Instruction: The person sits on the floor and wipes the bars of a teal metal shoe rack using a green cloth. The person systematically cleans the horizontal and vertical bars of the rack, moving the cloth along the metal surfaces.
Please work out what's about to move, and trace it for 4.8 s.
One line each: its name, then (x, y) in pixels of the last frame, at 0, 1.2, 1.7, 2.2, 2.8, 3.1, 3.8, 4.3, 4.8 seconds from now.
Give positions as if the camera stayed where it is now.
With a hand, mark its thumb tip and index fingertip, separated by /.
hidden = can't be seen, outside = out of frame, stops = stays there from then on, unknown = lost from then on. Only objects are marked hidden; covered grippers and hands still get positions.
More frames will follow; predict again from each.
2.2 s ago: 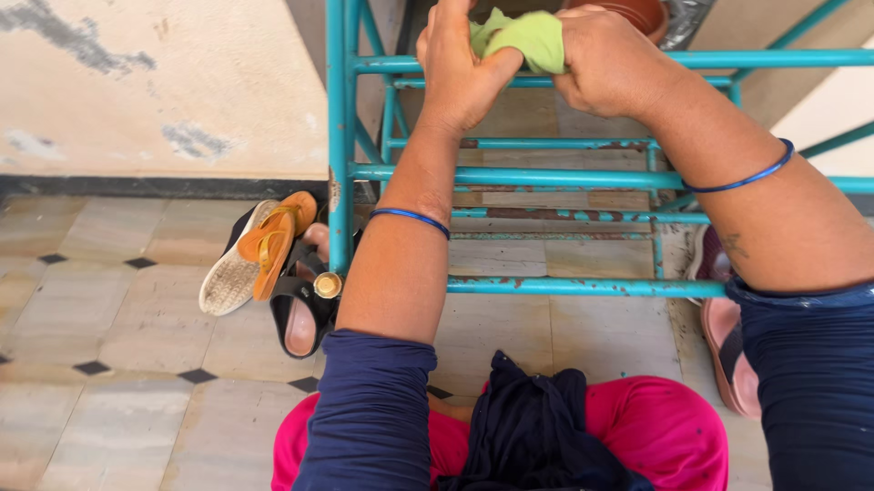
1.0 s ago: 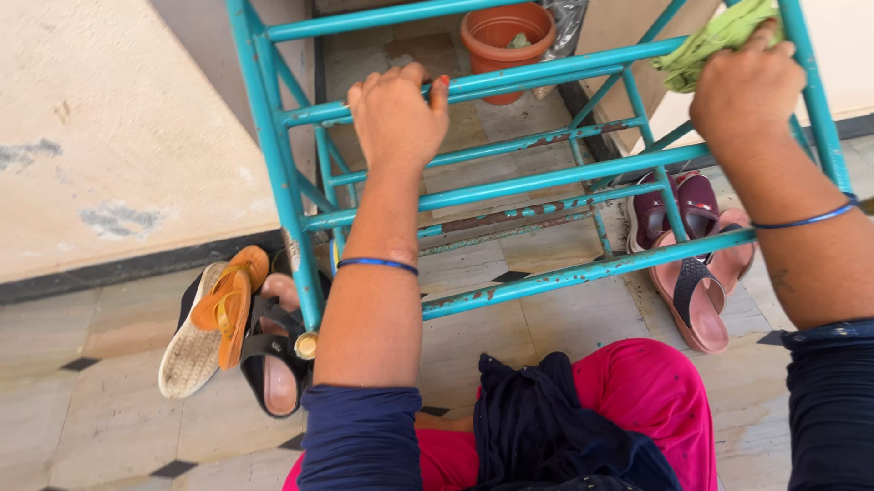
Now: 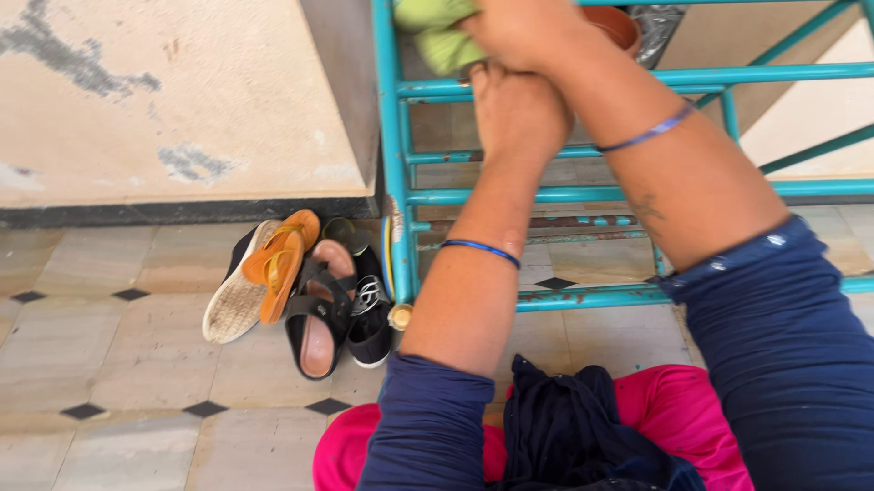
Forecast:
green cloth: (440, 30) outside (797, 142) (735, 131) (751, 106) (753, 88) (457, 99) (397, 160) (485, 188)
teal metal shoe rack: (615, 170) (611, 164) (615, 162) (595, 163) (597, 167) (584, 161) (581, 172) (578, 174) (599, 166)
left hand: (556, 86)/(542, 65) (561, 85)/(550, 69) (548, 85)/(538, 59) (571, 78)/(552, 49) (441, 267)/(407, 238) (438, 266)/(409, 233) (452, 281)/(403, 232) (445, 276)/(407, 232) (431, 265)/(410, 236)
right hand: (461, 27)/(466, 12) outside (780, 187)/(796, 137) (723, 159)/(743, 121) (744, 136)/(773, 101) (752, 118)/(780, 96) (475, 120)/(477, 88) (423, 197)/(393, 163) (499, 247)/(466, 212)

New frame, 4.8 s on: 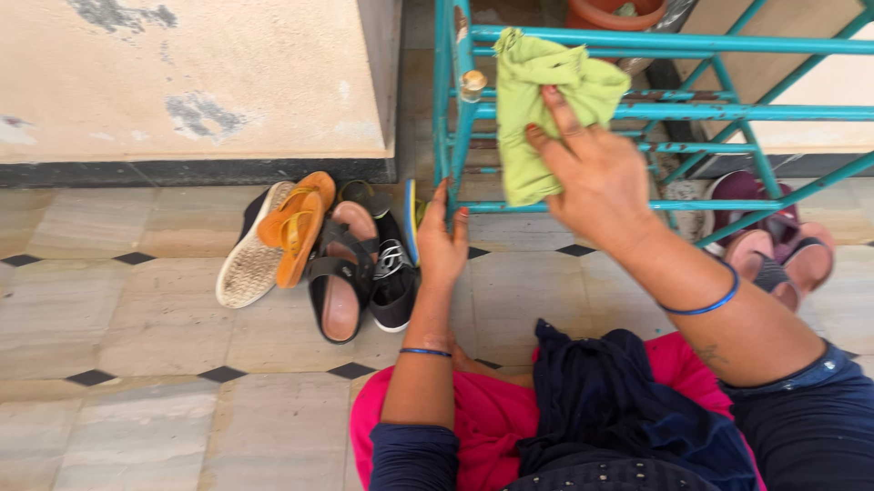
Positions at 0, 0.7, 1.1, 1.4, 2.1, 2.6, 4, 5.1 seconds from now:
green cloth: (549, 106) (699, 117) (854, 123) outside outside (653, 239) (654, 242) (594, 195)
teal metal shoe rack: (635, 109) (636, 117) (618, 121) (641, 129) (634, 134) (635, 138) (637, 155) (591, 153)
left hand: (462, 208)/(442, 177) (452, 201)/(442, 180) (451, 199)/(444, 184) (488, 207)/(457, 186) (591, 243)/(600, 198) (592, 231)/(602, 191) (644, 246)/(618, 222) (612, 233)/(613, 228)
right hand: (554, 171)/(530, 130) (684, 157)/(660, 140) (818, 165)/(808, 146) (841, 176)/(841, 160) (814, 185)/(853, 163) (648, 239)/(648, 233) (668, 228)/(640, 211) (659, 215)/(662, 202)

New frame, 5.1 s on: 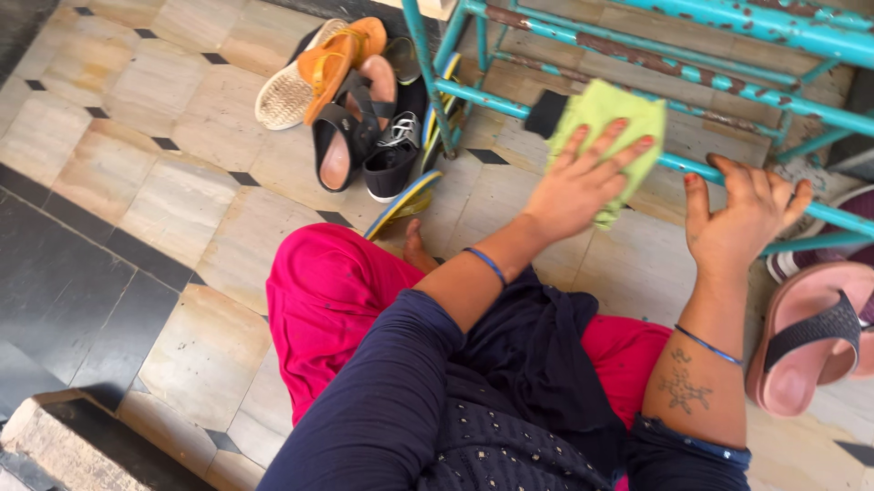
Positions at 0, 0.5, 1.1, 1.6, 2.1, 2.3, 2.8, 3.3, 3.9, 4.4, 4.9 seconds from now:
green cloth: (606, 136) (445, 117) (403, 61) (428, 137) (505, 192) (510, 106) (467, 24) (543, 38) outside (786, 63) (707, 2)
teal metal shoe rack: (642, 82) (648, 82) (629, 81) (615, 73) (628, 63) (640, 60) (667, 76) (678, 83) (698, 84) (729, 88) (696, 103)
left hand: (608, 190)/(611, 185) (435, 101)/(404, 79) (430, 58)/(395, 32) (444, 140)/(432, 132) (479, 168)/(479, 160) (479, 110)/(462, 114) (482, 48)/(474, 11) (573, 82)/(570, 45) (854, 205)/outside (804, 117)/(824, 104) unknown
right hand: (694, 192)/(710, 177) (691, 195)/(706, 185) (682, 197)/(696, 181) (690, 207)/(702, 198) (687, 199)/(701, 190) (690, 195)/(700, 186) (687, 193)/(698, 185) (696, 192)/(707, 186) outside outside outside

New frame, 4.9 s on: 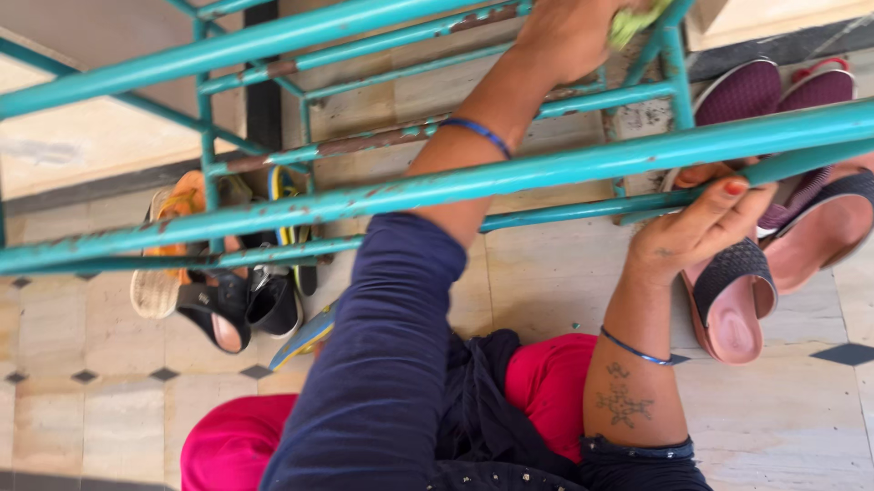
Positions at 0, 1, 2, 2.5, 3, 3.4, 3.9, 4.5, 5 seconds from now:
green cloth: (436, 3) outside (381, 206) (287, 305) (316, 305) (418, 262) (361, 169) (339, 330) (307, 275)
teal metal shoe rack: (437, 150) (449, 122) (450, 101) (450, 94) (455, 90) (437, 102) (487, 88) (424, 129) (433, 90)
right hand: (740, 185)/(730, 155) (758, 212)/(751, 174) (730, 189)/(722, 157) (723, 181)/(760, 146) (720, 180)/(752, 151) (733, 179)/(740, 167) (556, 249)/(561, 244) (398, 319)/(400, 280) (362, 279)/(378, 267)

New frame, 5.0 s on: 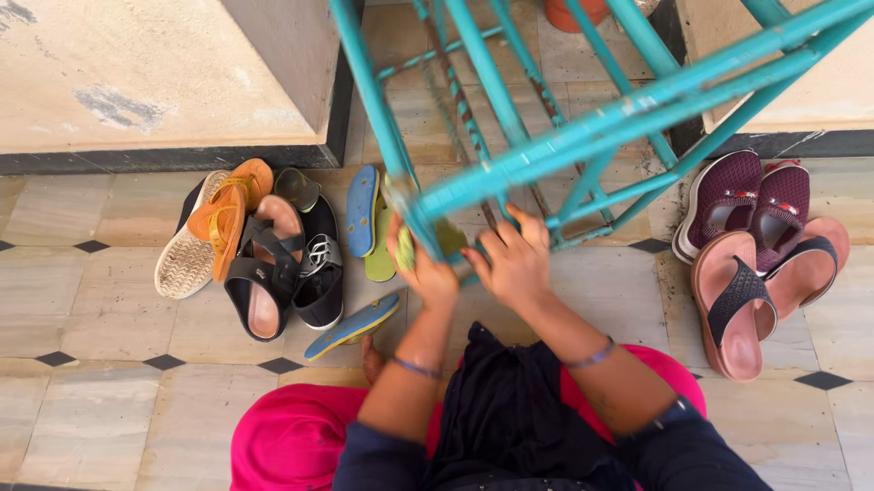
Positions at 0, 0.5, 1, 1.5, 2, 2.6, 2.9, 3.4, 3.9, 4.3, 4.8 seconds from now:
green cloth: (410, 245) (410, 298) (437, 317) (473, 318) (437, 157) (455, 19) outside (608, 207) (617, 182) (627, 179) (656, 158)
teal metal shoe rack: (546, 109) (500, 116) (507, 85) stops
left hand: (415, 229)/(403, 211) (391, 283)/(388, 274) (399, 295)/(415, 284) (425, 288)/(418, 263) (386, 234)/(344, 195) (417, 248)/(408, 193) (419, 248)/(411, 191) (467, 278)/(475, 246) outside outside outside
right hand: (464, 251)/(482, 240) (447, 242)/(426, 183) (462, 348)/(472, 323) (482, 344)/(482, 311) (429, 191)/(456, 125) (438, 67)/(408, 28) (715, 12)/outside (614, 216)/(635, 176) (613, 199)/(641, 164) (623, 196)/(652, 159) (638, 167)/(680, 138)

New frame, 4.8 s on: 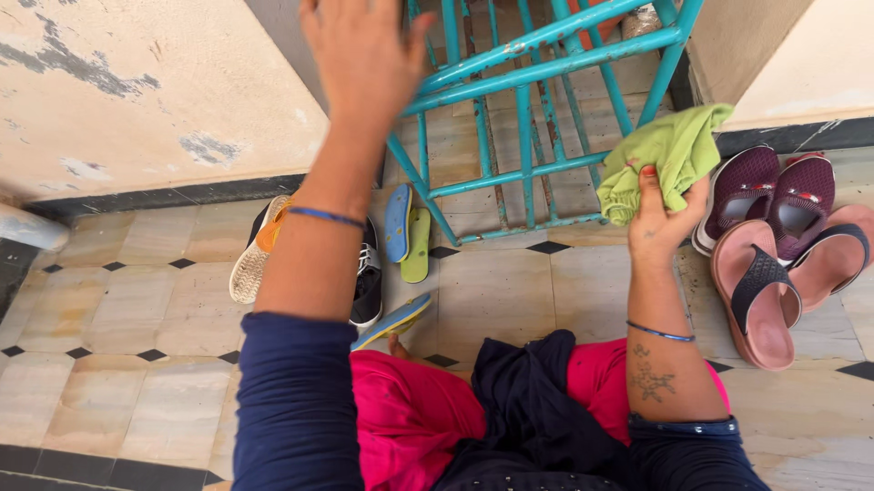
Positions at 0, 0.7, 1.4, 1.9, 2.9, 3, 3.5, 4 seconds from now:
green cloth: (664, 158) (597, 62) (461, 97) (449, 112) (644, 44) (664, 58) (641, 132) (658, 128)
teal metal shoe rack: (526, 109) (520, 112) (531, 107) (532, 110) (512, 114) (514, 114) (526, 112) (545, 106)
left hand: (428, 15)/outside (398, 45)/(389, 60) (394, 53)/(391, 59) (396, 48)/(388, 56) (385, 61)/(376, 61) (383, 62)/(376, 63) (500, 45)/(477, 22) (572, 65)/(553, 12)
right hand: (648, 167)/(683, 140) (562, 100)/(583, 35) (435, 130)/(427, 113) (419, 146)/(401, 133) (638, 77)/(669, 7) (652, 97)/(684, 27) (625, 165)/(649, 120) (649, 156)/(671, 112)

